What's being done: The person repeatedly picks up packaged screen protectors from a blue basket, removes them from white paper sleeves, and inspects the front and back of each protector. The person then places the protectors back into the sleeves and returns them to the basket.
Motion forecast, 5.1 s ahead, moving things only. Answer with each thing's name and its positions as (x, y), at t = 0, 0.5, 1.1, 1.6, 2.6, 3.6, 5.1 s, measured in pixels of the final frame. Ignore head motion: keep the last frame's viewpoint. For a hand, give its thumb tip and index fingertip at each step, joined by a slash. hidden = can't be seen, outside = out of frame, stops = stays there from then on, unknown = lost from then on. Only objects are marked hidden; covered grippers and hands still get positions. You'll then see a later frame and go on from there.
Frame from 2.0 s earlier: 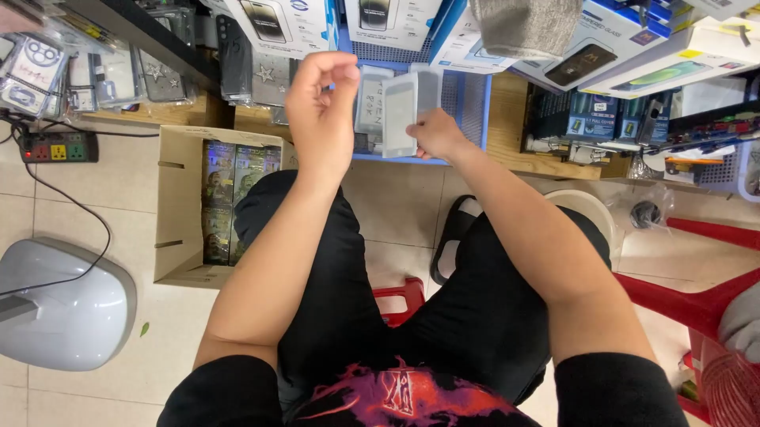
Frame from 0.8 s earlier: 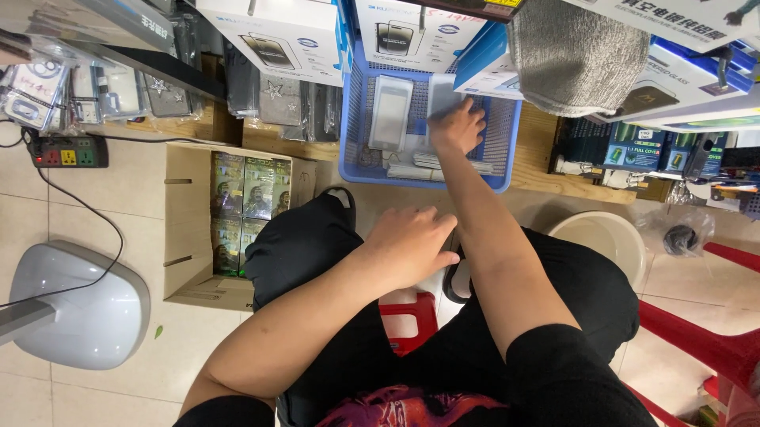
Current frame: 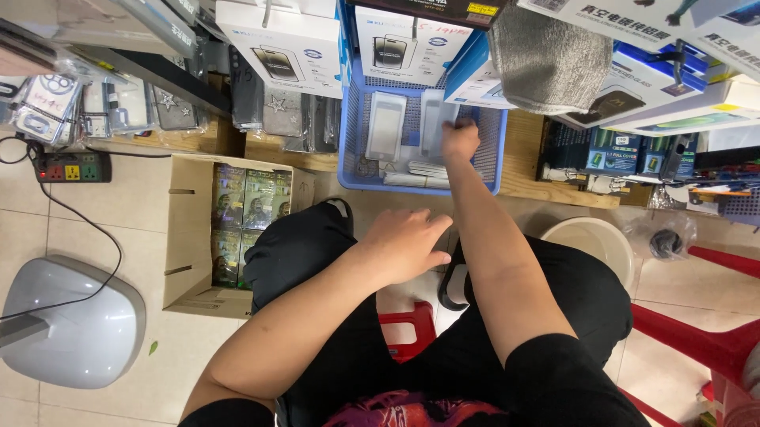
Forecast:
white paper sleeve: (438, 122) (409, 119) (467, 273) (472, 277) (476, 326) (504, 345) (444, 280)
black HD screen protector: hidden hidden hidden (464, 197) (485, 240) (519, 251) (440, 260)
left hand: (446, 257)/(444, 224) (407, 131)/(386, 99) (474, 213)/(494, 224) (469, 248)/(492, 269) (468, 271)/(498, 280) (487, 258)/(552, 273) (420, 211)/(472, 209)
right hand: (446, 124)/(455, 125) (410, 118)/(413, 120) (436, 275)/(431, 286) (435, 283)/(429, 288) (534, 265)/(483, 182) (618, 191)/(544, 180) (465, 295)/(448, 213)

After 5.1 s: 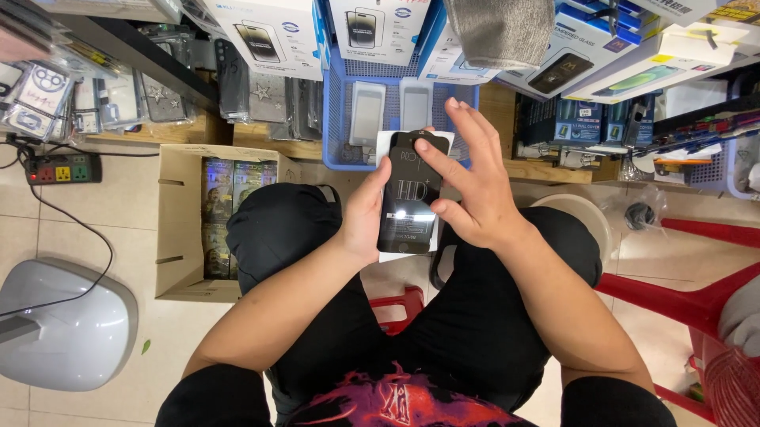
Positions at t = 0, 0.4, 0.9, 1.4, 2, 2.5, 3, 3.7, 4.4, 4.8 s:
white paper sleeve: (412, 196) (376, 173) (363, 159) (401, 198) (410, 199) (388, 186) (408, 215) (382, 181) (407, 217) (408, 221)
black HD screen protector: (412, 192) (381, 169) (370, 162) (408, 194) (410, 200) (390, 180) (420, 213) (382, 168) (416, 208) (420, 216)
left hand: (390, 144)/(438, 146) (347, 115)/(409, 121) (327, 116)/(402, 115) (380, 155)/(435, 156) (394, 162)/(442, 170) (348, 129)/(426, 134) (397, 178)/(444, 183) (349, 131)/(414, 140) (397, 172)/(429, 194) (400, 189)/(442, 182)
right hand: (433, 212)/(414, 142) (393, 258)/(369, 198) (384, 291)/(353, 241) (417, 237)/(389, 182) (445, 231)/(427, 153) (390, 271)/(360, 220) (440, 228)/(413, 161) (380, 290)/(346, 239) (423, 240)/(400, 176) (439, 229)/(425, 151)

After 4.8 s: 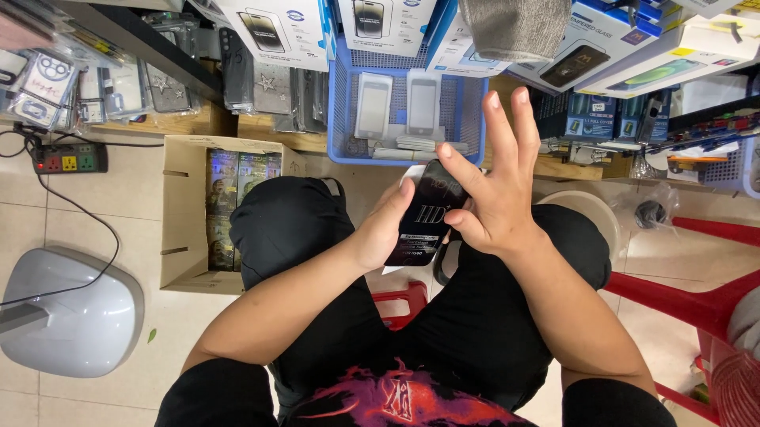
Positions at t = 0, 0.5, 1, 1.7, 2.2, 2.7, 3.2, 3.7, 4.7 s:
white paper sleeve: (414, 218) (408, 199) (389, 178) (355, 147) (352, 159) (356, 156) (362, 162) (407, 176) (420, 172)
black HD screen protector: (426, 213) (416, 191) (392, 169) (352, 137) (365, 147) (359, 145) (383, 154) (424, 201) (438, 184)
left hand: (406, 186)/(450, 179) (386, 161)/(444, 159) (368, 127)/(421, 130) (307, 105)/(357, 82) (315, 121)/(342, 80) (310, 119)/(339, 77) (349, 131)/(359, 85) (423, 201)/(437, 135) (464, 220)/(420, 120)
right hand: (446, 228)/(434, 148) (458, 204)/(458, 124) (431, 240)/(416, 153) (414, 275)/(385, 207) (424, 264)/(395, 204) (430, 263)/(406, 196) (421, 285)/(387, 224) (450, 250)/(413, 188) (449, 190)/(464, 114)

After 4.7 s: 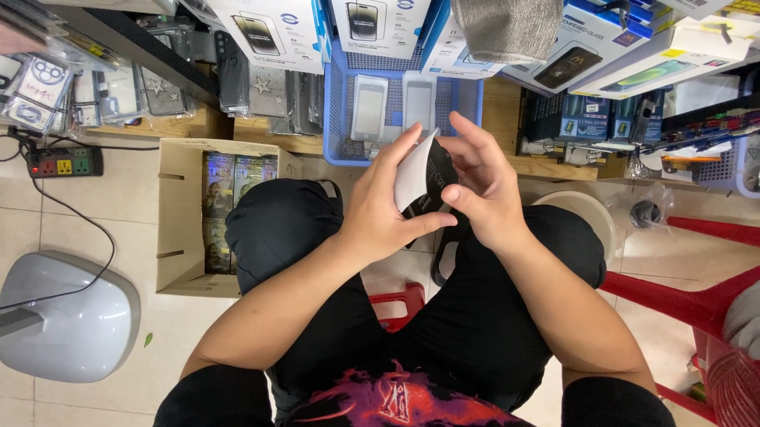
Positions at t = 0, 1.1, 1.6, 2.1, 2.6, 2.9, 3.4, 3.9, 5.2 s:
white paper sleeve: (413, 173) (386, 175) (385, 175) (392, 174) (419, 177) (392, 180) (384, 187) (374, 182) (396, 201)
black HD screen protector: (432, 185) (495, 177) (499, 173) (491, 181) (444, 186) (421, 186) (400, 181) (395, 163) (422, 190)
left hand: (458, 221)/(413, 122) (389, 158)/(406, 142) (383, 155)/(405, 129) (386, 165)/(407, 126) (450, 210)/(423, 128) (409, 187)/(432, 134) (373, 166)/(427, 157) (360, 138)/(421, 138) (403, 165)/(448, 174)
right hand: (443, 192)/(457, 115) (565, 133)/(505, 96) (565, 124)/(503, 92) (554, 140)/(494, 106) (459, 181)/(472, 115) (479, 182)/(446, 115) (470, 208)/(441, 125) (391, 281)/(364, 227) (487, 135)/(489, 176)

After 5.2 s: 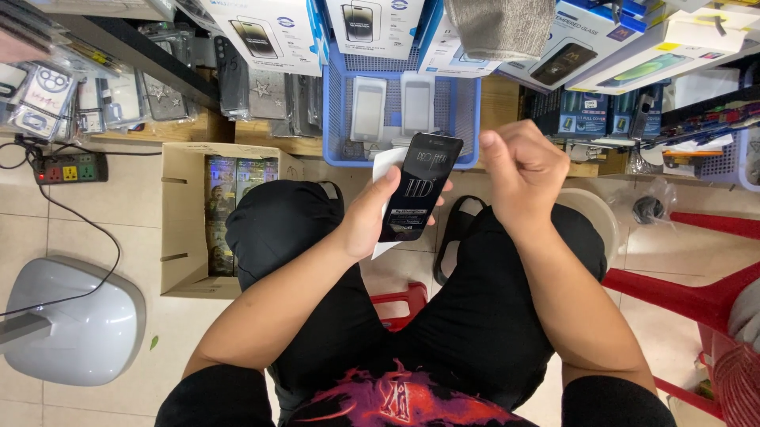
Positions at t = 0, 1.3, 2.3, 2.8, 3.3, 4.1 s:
white paper sleeve: (394, 199) (434, 173) (415, 198) (401, 177) (392, 169) (415, 187)
black HD screen protector: (419, 187) (474, 145) hidden hidden hidden hidden
left hand: (400, 163)/(445, 171) (426, 178)/(436, 164) (428, 175)/(424, 184) (406, 137)/(399, 157) (358, 117)/(368, 136) (409, 157)/(392, 179)
right hand: (483, 132)/(486, 173) (476, 146)/(499, 103) (440, 176)/(435, 158) (405, 199)/(401, 189) (382, 223)/(378, 238) (455, 148)/(447, 154)

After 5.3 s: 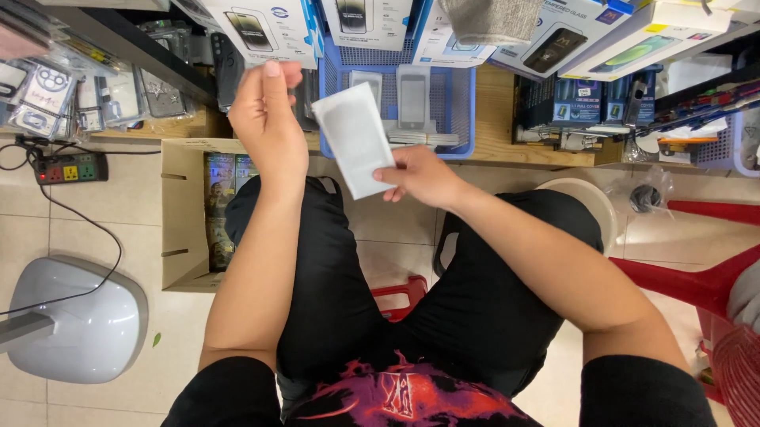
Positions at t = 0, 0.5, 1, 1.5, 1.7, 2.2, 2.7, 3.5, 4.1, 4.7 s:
white paper sleeve: (355, 140) (376, 78) (360, 78) (358, 84) (358, 84) (358, 84) (358, 84) (358, 84) (358, 84) hidden
white paper sleeve: (413, 97) (413, 97) (413, 97) (413, 97) (412, 94) (423, 105) (416, 83) (423, 64) (402, 66) (400, 53)
black-bordered screen protector: hidden hidden hidden hidden hidden hidden hidden (418, 97) (403, 97) (393, 58)
left hand: (269, 69)/(299, 73) (389, 132)/(391, 121) (419, 209)/(424, 186) (415, 214)/(419, 190) (416, 213)/(420, 188) (417, 213)/(418, 187) (402, 167)/(391, 139) (395, 36)/(439, 27) (400, 43)/(425, 78) (386, 44)/(403, 78)
right hand: (376, 175)/(368, 175) (381, 111)/(387, 100) (368, 120)/(385, 105) (401, 108)/(427, 88) (407, 114)/(436, 95) (420, 108)/(432, 106) (419, 84)/(430, 87) (423, 107)/(408, 114) (393, 153)/(396, 168) (439, 102)/(432, 108)

